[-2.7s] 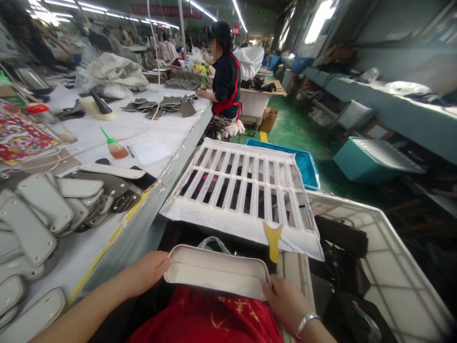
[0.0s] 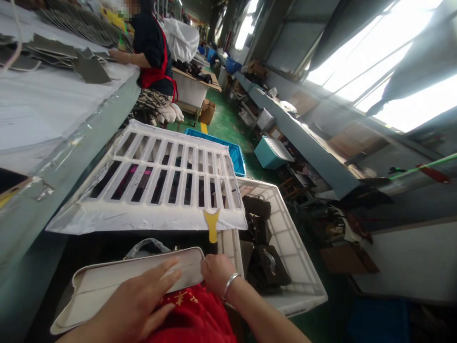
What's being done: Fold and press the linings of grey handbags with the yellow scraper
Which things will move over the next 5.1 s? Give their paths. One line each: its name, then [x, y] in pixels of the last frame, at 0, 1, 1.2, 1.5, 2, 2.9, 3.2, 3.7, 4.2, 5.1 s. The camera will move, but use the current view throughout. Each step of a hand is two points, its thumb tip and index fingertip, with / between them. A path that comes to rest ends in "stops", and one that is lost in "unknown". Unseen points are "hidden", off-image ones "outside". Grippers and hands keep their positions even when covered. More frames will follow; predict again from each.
grey handbag with cream lining: [129, 286] [130, 289] [130, 286] [129, 285] [127, 287] [131, 279] [129, 284] [128, 281] [127, 281] [155, 278]
left hand: [168, 306]/[185, 275] [172, 290]/[195, 275] [174, 297]/[195, 276] [177, 304]/[196, 275] [171, 310]/[194, 279] [175, 305]/[194, 274] [179, 305]/[194, 275] [180, 302]/[193, 274] [178, 303]/[195, 273] [127, 313]/[135, 276]
right hand: [203, 264]/[205, 276] [201, 255]/[202, 270] [204, 257]/[205, 267] [203, 258]/[205, 266] [199, 265]/[207, 273] [201, 257]/[204, 264] [197, 267]/[205, 269] [197, 261]/[207, 267] [203, 260]/[204, 265] [198, 262]/[203, 268]

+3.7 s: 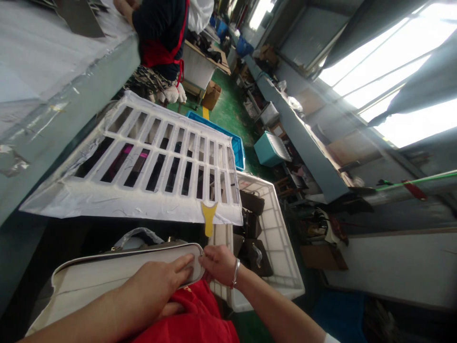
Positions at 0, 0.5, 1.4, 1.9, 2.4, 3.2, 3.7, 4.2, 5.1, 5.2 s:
grey handbag with cream lining: [123, 279] [122, 279] [152, 274] [141, 277] [133, 283] [143, 291] [144, 291] [143, 282] [138, 283] [136, 287]
left hand: [180, 305]/[193, 273] [178, 306]/[196, 273] [125, 327]/[134, 281] [74, 288]/[71, 296] unknown
right hand: [199, 259]/[208, 266] [205, 260]/[205, 263] [198, 260]/[204, 267] [197, 260]/[204, 276] [198, 261]/[205, 263] [195, 254]/[190, 254] [196, 269]/[191, 261] [185, 252]/[186, 257] [161, 257]/[152, 253] [152, 259]/[144, 255]

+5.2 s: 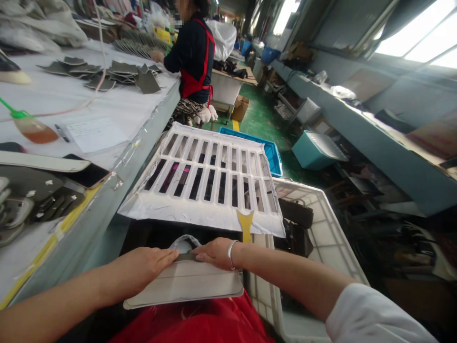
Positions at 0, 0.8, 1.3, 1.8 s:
grey handbag with cream lining: [186, 280] [179, 273] [173, 274] [178, 272]
left hand: [155, 266]/[179, 256] [124, 271]/[153, 254] [189, 291]/[197, 274] [205, 283]/[211, 284]
right hand: [198, 258]/[191, 254] [157, 256]/[150, 250] [228, 276]/[223, 256] [231, 278]/[228, 280]

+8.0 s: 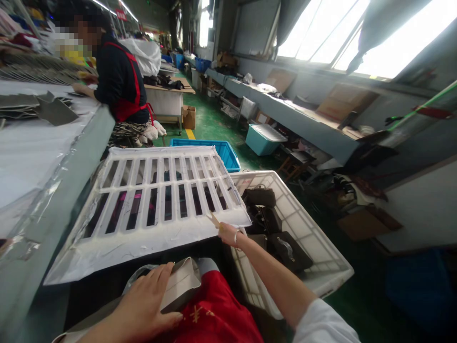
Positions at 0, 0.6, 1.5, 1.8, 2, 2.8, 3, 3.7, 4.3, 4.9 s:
grey handbag with cream lining: [139, 303] [154, 282] [151, 293] [151, 294] [150, 297] [149, 296] [147, 294] [155, 291] [139, 315] [128, 315]
yellow plastic scraper: [216, 223] [199, 252] [190, 246] [191, 246] [190, 246] [194, 250] [195, 250] [198, 253] [228, 274] [236, 310]
left hand: [176, 310]/[170, 264] [174, 258]/[192, 259] [177, 254]/[184, 269] [177, 256]/[186, 268] [178, 260]/[187, 268] [180, 262]/[187, 267] [180, 260]/[189, 265] [186, 257]/[191, 259] [187, 264]/[192, 265] [194, 298]/[187, 254]
right hand: [215, 236]/[217, 233] [195, 245]/[207, 252] [166, 248]/[183, 254] [167, 249]/[181, 254] [166, 253]/[180, 256] [169, 251]/[182, 256] [170, 255]/[183, 258] [172, 256]/[185, 258] [211, 254]/[223, 267] [228, 305]/[228, 302]

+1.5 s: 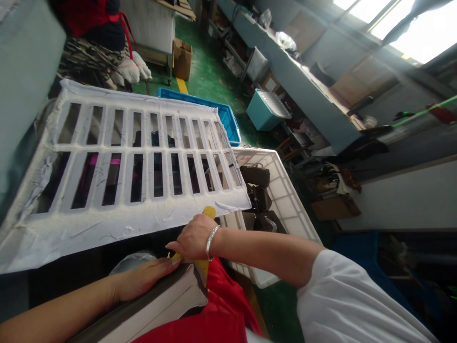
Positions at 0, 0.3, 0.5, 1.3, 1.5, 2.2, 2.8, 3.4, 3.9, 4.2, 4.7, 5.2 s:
grey handbag with cream lining: [146, 310] [146, 312] [146, 316] [145, 316] [142, 319] [154, 316] outside outside outside outside outside outside
yellow plastic scraper: [200, 250] [201, 251] [200, 251] [203, 253] [205, 253] [207, 253] [249, 287] outside [239, 315] [237, 320] [233, 328] [228, 324]
left hand: [180, 257]/[187, 269] [181, 260]/[189, 267] [182, 264]/[190, 266] [185, 267]/[190, 265] [186, 267]/[194, 264] [194, 263]/[196, 258] [199, 280]/[200, 270] [202, 308]/[191, 253] [191, 297]/[197, 257] [189, 303]/[198, 258] [172, 317]/[197, 274] [187, 314]/[191, 307]
right hand: [164, 248]/[185, 249] [166, 249]/[183, 250] [164, 256]/[181, 253] [169, 252]/[183, 252] [171, 258]/[185, 255] [173, 257]/[187, 253] [223, 255]/[231, 263] [247, 321]/[242, 309] [227, 305]/[222, 288] unknown

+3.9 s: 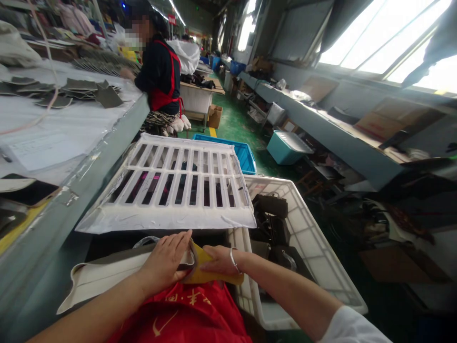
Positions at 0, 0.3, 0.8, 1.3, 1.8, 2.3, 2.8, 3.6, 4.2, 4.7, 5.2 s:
grey handbag with cream lining: [129, 272] [128, 271] [125, 273] [122, 272] [121, 272] [119, 269] [125, 269] [122, 268] [129, 272] [116, 268] [107, 261]
yellow plastic scraper: [207, 268] [205, 268] [201, 267] [198, 266] [196, 267] [193, 268] [202, 302] [196, 287] [147, 248] [106, 237] [76, 247]
left hand: [181, 263]/[190, 233] [178, 267]/[190, 233] [165, 270]/[187, 243] [174, 266]/[178, 266] [180, 286]/[186, 242] [176, 274]/[183, 232] [164, 283]/[175, 239] [182, 268]/[182, 235] [36, 281]/[71, 263] [60, 273]/[83, 252] [19, 262]/[78, 253]

